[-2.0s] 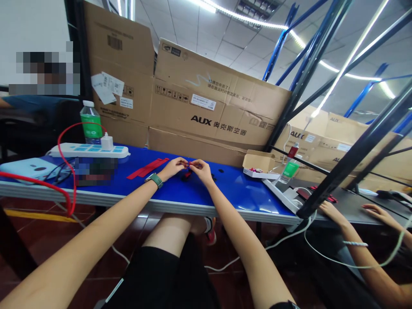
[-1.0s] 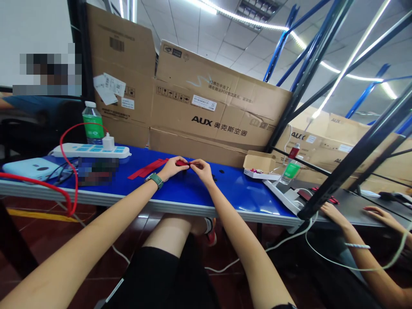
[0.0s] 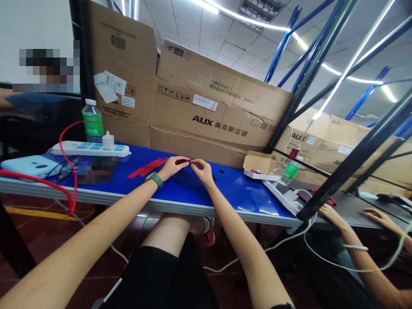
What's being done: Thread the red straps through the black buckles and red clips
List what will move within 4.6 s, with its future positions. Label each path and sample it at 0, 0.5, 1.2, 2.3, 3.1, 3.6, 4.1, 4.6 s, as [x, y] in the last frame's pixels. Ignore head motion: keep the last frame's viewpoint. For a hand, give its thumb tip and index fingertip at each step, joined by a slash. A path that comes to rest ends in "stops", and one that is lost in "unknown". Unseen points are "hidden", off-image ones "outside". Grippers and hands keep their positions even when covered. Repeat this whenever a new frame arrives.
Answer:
red strap: [185, 160] [185, 163] [189, 161] [190, 165] [188, 166] [194, 166] stops
red strap: [154, 166] [154, 166] [154, 166] [154, 166] [154, 166] [153, 168] [150, 171] [189, 179]
left hand: [189, 164]/[190, 161] [190, 166]/[190, 163] [188, 162]/[190, 162] [188, 164]/[188, 163] [184, 165]/[184, 166] [173, 166]/[171, 164] [174, 166]/[174, 165] [187, 174]/[191, 176]
right hand: [191, 165]/[190, 164] [191, 165]/[190, 165] [190, 164]/[192, 163] [195, 165]/[195, 163] [191, 170]/[191, 169] [206, 161]/[207, 161] [208, 167]/[208, 163] [220, 170]/[216, 167]

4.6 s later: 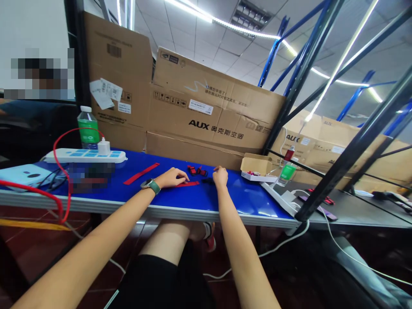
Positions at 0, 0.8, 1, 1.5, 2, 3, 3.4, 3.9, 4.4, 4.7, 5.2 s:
red strap: [187, 184] [191, 185] [191, 185] [178, 183] [178, 179] [185, 172] [186, 172] [186, 174] [180, 184] stops
black buckle: hidden [211, 179] [207, 169] [179, 167] [175, 165] [181, 170] [182, 170] [184, 172] [187, 170] stops
left hand: [185, 179]/[189, 180] [187, 184]/[187, 182] [189, 184]/[190, 178] [179, 167]/[179, 167] [176, 168]/[178, 166] [183, 171]/[181, 170] [184, 172]/[184, 172] [184, 173]/[185, 174] [184, 169]/[186, 170] [184, 170]/[185, 170] [187, 172]/[188, 171]
right hand: [217, 174]/[214, 170] [211, 180]/[209, 178] [206, 172]/[205, 170] [182, 185]/[181, 180] [184, 182]/[182, 180] [187, 174]/[188, 176] [188, 171]/[187, 170] [186, 173]/[188, 167] [189, 170]/[189, 170] [187, 173]/[186, 173] [190, 169]/[190, 171]

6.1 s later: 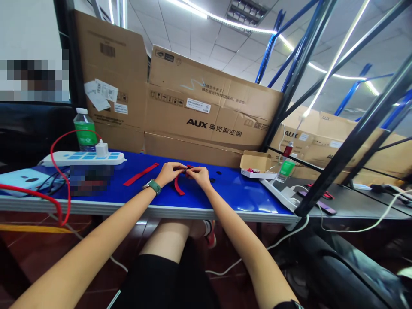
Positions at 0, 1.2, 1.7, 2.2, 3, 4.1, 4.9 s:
red strap: [176, 182] [188, 181] [188, 181] [184, 180] [175, 181] [171, 176] [190, 176]
black buckle: [212, 180] [212, 180] [212, 180] [216, 178] [203, 166] [187, 175] [197, 172]
left hand: [185, 170]/[187, 169] [186, 184]/[187, 179] [186, 183]/[185, 182] [179, 177]/[183, 174] [190, 185]/[189, 184] [186, 176]/[185, 177] [187, 180]/[185, 172]
right hand: [187, 171]/[187, 173] [188, 181]/[188, 168] [191, 180]/[188, 170] [218, 175]/[218, 173] [202, 165]/[203, 164] [189, 177]/[189, 176] [199, 172]/[200, 169]

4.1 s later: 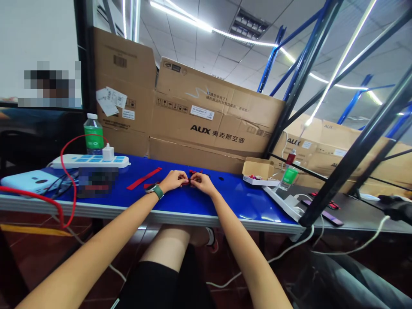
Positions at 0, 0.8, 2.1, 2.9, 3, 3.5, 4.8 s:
red strap: [174, 181] [193, 181] [189, 175] [188, 180] [188, 180] [192, 173] [189, 173]
black buckle: [190, 180] [200, 178] [190, 175] [188, 177] hidden hidden hidden
left hand: [189, 181]/[187, 182] [189, 186]/[188, 177] [188, 175]/[188, 174] [187, 177]/[185, 176] [186, 176]/[186, 176] [187, 173]/[185, 172] [189, 175]/[189, 173]
right hand: [191, 182]/[191, 181] [201, 177]/[202, 175] [190, 176]/[188, 180] [190, 176]/[189, 177] [188, 175]/[189, 176] [192, 175]/[193, 171] [190, 175]/[190, 175]

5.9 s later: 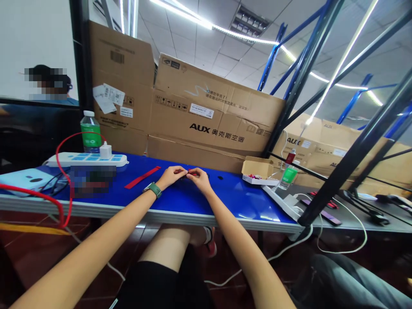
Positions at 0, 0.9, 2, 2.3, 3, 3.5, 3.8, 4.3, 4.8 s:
red strap: [187, 173] [188, 178] [183, 177] [183, 180] [181, 178] hidden hidden hidden hidden
red strap: [142, 177] [142, 177] [142, 177] [138, 180] [167, 181] [186, 186] [187, 186] [174, 187] [188, 174]
black buckle: [220, 178] [220, 178] [220, 178] [220, 178] [216, 173] [213, 170] [187, 169] [172, 167] [173, 168]
left hand: [186, 172]/[186, 173] [187, 178]/[187, 177] [174, 174]/[177, 174] [166, 173]/[165, 174] [177, 178]/[180, 178] [183, 178]/[187, 177] [185, 176]/[187, 168] [177, 168]/[176, 167] [176, 169]/[177, 168]
right hand: [187, 175]/[189, 173] [190, 175]/[192, 173] [186, 182]/[187, 178] [187, 183]/[185, 181] [215, 180]/[215, 173] [211, 174]/[210, 170] [187, 169]/[190, 167] [176, 188]/[176, 186] [186, 174]/[187, 171]

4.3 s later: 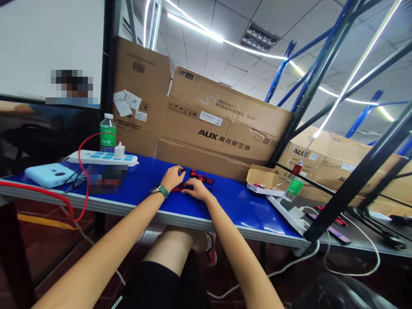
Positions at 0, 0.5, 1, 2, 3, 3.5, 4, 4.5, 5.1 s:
red strap: [181, 190] [195, 178] [197, 177] [207, 173] [202, 179] [193, 174] stops
black buckle: [181, 171] [182, 171] [186, 173] [195, 175] hidden hidden hidden hidden hidden
left hand: [185, 172]/[184, 171] [184, 173]/[184, 171] [188, 173]/[187, 178] [191, 181]/[196, 178] [196, 186]/[198, 188] [192, 175]/[191, 173] [193, 176]/[191, 174] [193, 178]/[192, 175] [191, 183]/[193, 177]
right hand: [182, 191]/[183, 189] [193, 178]/[193, 175] [197, 175]/[196, 182] [206, 176]/[204, 177] [208, 172]/[203, 175] [197, 175]/[194, 178] [198, 174]/[195, 177] [194, 176]/[192, 175] [194, 178]/[195, 178]

